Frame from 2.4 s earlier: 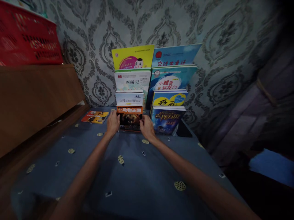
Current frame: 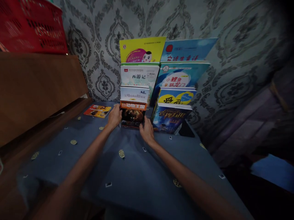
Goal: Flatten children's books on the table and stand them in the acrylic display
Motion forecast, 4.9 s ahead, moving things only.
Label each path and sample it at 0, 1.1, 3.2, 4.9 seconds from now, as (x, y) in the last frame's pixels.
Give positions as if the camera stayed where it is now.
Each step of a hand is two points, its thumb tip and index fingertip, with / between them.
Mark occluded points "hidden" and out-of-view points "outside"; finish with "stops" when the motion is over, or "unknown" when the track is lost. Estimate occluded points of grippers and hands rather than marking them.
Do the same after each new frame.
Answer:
orange and yellow book with horse cover: (97, 111) (97, 111) (99, 127) (107, 145)
left hand: (120, 111)/(122, 109) (121, 111)/(122, 109) (93, 137)/(95, 132) (105, 134)/(103, 129)
right hand: (140, 124)/(142, 115) (141, 125)/(141, 116) (131, 128)/(128, 120) outside

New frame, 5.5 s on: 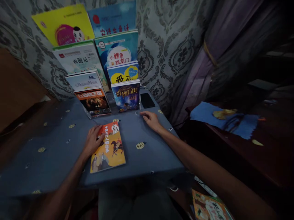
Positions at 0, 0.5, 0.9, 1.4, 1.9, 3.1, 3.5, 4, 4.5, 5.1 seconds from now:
orange and yellow book with horse cover: (108, 145) (146, 139) (147, 138) (147, 138) (147, 135) stops
left hand: (104, 133)/(103, 126) (140, 125)/(137, 118) (133, 124)/(136, 119) (133, 124)/(135, 119) (133, 122)/(134, 117) (132, 123)/(134, 118) (134, 123)/(138, 119) (145, 120)/(147, 116) (156, 133)/(159, 129) (161, 156)/(166, 145)
right hand: (144, 116)/(139, 114) (149, 113)/(144, 110) (136, 130)/(129, 123) (147, 124)/(145, 117) (146, 121)/(142, 115) (150, 118)/(146, 114) (150, 118)/(146, 115) (155, 112)/(151, 108) (154, 110)/(149, 110) (151, 113)/(147, 110)

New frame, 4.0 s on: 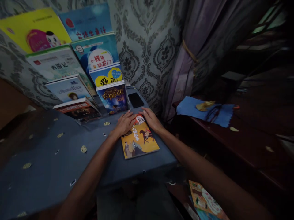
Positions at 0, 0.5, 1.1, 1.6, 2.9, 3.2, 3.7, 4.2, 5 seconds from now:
orange and yellow book with horse cover: (138, 135) (137, 135) (136, 133) (136, 134) (135, 135) (134, 135) (134, 136) (132, 132) (133, 131)
left hand: (134, 120)/(136, 115) (145, 132)/(148, 127) (151, 154)/(155, 142) (151, 154)/(151, 142) (124, 146)/(130, 133) (127, 148)/(132, 135) (127, 148)/(134, 138) (127, 141)/(132, 134) (129, 135)/(133, 131)
right hand: (143, 111)/(139, 108) (141, 109)/(138, 109) (139, 112)/(136, 110) (145, 129)/(139, 121) (129, 170)/(118, 158) (136, 170)/(128, 155) (153, 162)/(147, 147) (146, 162)/(142, 147) (138, 116)/(135, 112)

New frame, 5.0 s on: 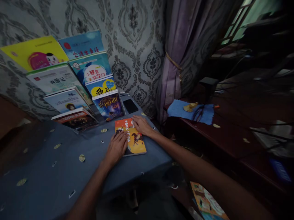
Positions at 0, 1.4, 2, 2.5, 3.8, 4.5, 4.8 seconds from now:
orange and yellow book with horse cover: (130, 136) (122, 137) (122, 137) (124, 137) stops
left hand: (126, 140)/(129, 135) (138, 127)/(133, 129) (138, 129)/(134, 130) (125, 158)/(126, 141) (132, 154)/(131, 142) (119, 139)/(122, 133) (115, 130)/(114, 124)
right hand: (133, 121)/(130, 118) (142, 112)/(138, 116) (139, 116)/(135, 119) (134, 120)/(132, 120) (130, 128)/(129, 121) (129, 146)/(129, 132) (125, 139)/(125, 127)

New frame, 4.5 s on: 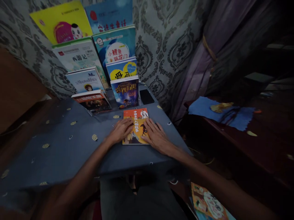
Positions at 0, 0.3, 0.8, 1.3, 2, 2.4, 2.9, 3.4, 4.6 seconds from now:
orange and yellow book with horse cover: (136, 126) (137, 126) (137, 127) (137, 127) (137, 126) (137, 125) (137, 122) (129, 110) (143, 129)
left hand: (132, 128)/(135, 122) (128, 118)/(128, 112) (127, 118)/(127, 112) (127, 118)/(127, 113) (122, 115)/(121, 112) (127, 115)/(129, 116) (124, 112)/(128, 114) (110, 107)/(121, 107) (137, 150)/(139, 133)
right hand: (141, 136)/(142, 123) (138, 128)/(139, 117) (137, 113)/(140, 106) (142, 134)/(145, 121) (142, 134)/(145, 121) (143, 134)/(147, 118) (146, 126)/(148, 114) (144, 115)/(141, 109) (132, 120)/(129, 114)

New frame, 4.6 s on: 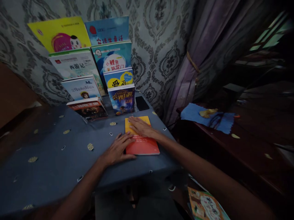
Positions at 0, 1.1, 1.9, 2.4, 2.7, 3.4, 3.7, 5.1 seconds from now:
orange and yellow book with horse cover: (141, 136) (141, 135) (141, 138) (141, 136) (140, 135) (143, 151) (143, 168) (132, 123)
left hand: (136, 158)/(136, 140) (153, 153)/(158, 148) (146, 149)/(149, 149) (140, 144)/(140, 134) (142, 145)/(140, 133) (143, 183)/(144, 151) (131, 195)/(142, 167) (117, 116)/(125, 116)
right hand: (129, 126)/(126, 120) (145, 121)/(141, 117) (153, 154)/(146, 138) (151, 159)/(145, 143) (144, 130)/(140, 123) (142, 139)/(138, 129) (147, 154)/(141, 142) (141, 112)/(133, 115)

